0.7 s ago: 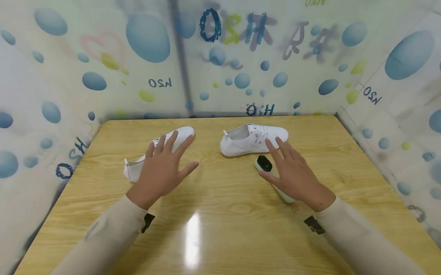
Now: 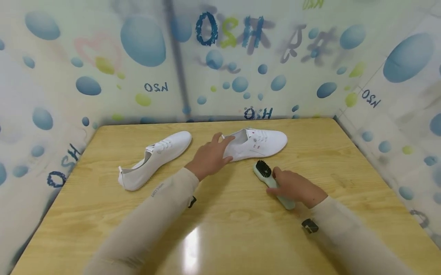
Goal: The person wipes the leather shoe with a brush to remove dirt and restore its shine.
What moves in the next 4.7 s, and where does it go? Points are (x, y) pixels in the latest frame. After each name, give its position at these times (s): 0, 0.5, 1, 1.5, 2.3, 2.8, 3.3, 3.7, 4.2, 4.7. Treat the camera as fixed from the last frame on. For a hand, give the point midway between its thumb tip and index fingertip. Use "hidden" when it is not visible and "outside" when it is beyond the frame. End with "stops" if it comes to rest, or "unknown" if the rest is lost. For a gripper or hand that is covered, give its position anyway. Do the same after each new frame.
white leather shoe: (254, 144) (250, 148) (242, 172) (234, 211) (234, 199) (234, 185) stops
pale green shoe brush: (272, 182) (273, 184) (261, 198) (245, 191) (230, 181) (218, 189) (222, 190) (214, 191) (216, 193) (222, 193)
left hand: (230, 148) (223, 158) (209, 181) (198, 204) (202, 195) (200, 196) stops
right hand: (266, 185) (269, 188) (260, 201) (247, 194) (230, 184) (220, 193) (225, 194) (217, 196) (220, 197) (226, 197)

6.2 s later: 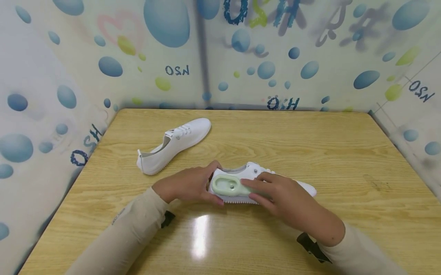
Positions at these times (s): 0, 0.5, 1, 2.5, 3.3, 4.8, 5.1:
pale green shoe brush: (241, 187) (260, 188) (244, 188) (249, 188) (249, 189) (264, 188) (268, 188)
right hand: (243, 190) (260, 188) (245, 190) (250, 190) (249, 191) (264, 190) (267, 190)

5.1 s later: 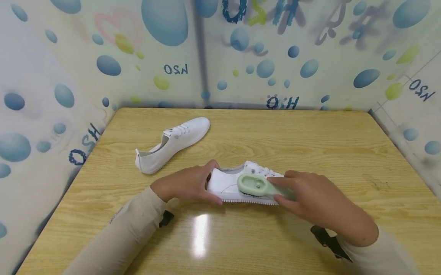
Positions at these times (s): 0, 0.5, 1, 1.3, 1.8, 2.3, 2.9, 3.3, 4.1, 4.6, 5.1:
white leather shoe: (256, 180) (253, 178) (243, 179) stops
pale green shoe brush: (267, 188) (262, 185) (276, 183) (271, 182) (261, 180) (281, 180) (262, 180) (277, 180) (257, 183) (274, 181) (261, 183)
left hand: (217, 189) (214, 188) (207, 187) stops
right hand: (266, 190) (261, 187) (275, 185) (270, 185) (259, 181) (277, 180) (260, 181) (273, 182) (254, 184) (270, 183) (258, 185)

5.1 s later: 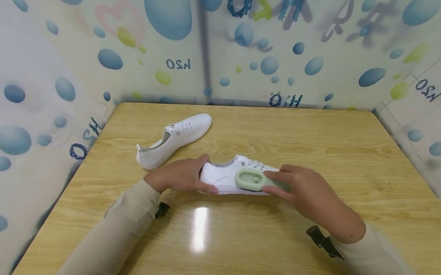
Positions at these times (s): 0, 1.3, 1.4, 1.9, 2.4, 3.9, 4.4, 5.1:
pale green shoe brush: (263, 182) (267, 181) (268, 180) (283, 183) (266, 184) (269, 183) (286, 183) (271, 184)
right hand: (260, 184) (264, 180) (262, 178) (276, 181) (260, 182) (262, 181) (280, 181) (265, 182)

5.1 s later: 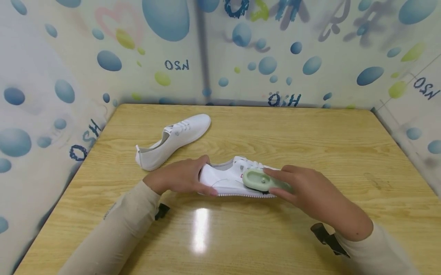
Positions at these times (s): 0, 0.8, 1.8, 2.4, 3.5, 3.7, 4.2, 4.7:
pale green shoe brush: (269, 183) (273, 183) (289, 179) (283, 173) (287, 172) (295, 177) (282, 180) (295, 183)
right hand: (263, 182) (267, 182) (284, 179) (276, 172) (281, 172) (287, 178) (275, 178) (287, 182)

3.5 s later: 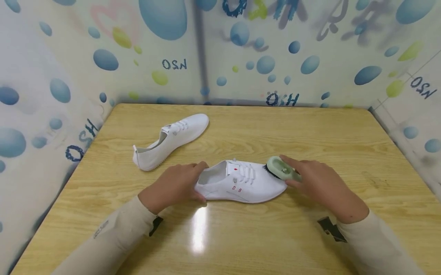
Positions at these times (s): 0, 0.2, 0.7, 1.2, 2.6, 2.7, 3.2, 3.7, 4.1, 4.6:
pale green shoe brush: (286, 172) (293, 176) (281, 180) (293, 182) (279, 176) (283, 174) (285, 186) (286, 176) (281, 189) (290, 179)
right hand: (279, 172) (286, 177) (274, 178) (285, 182) (273, 175) (275, 174) (276, 185) (279, 176) (273, 187) (281, 178)

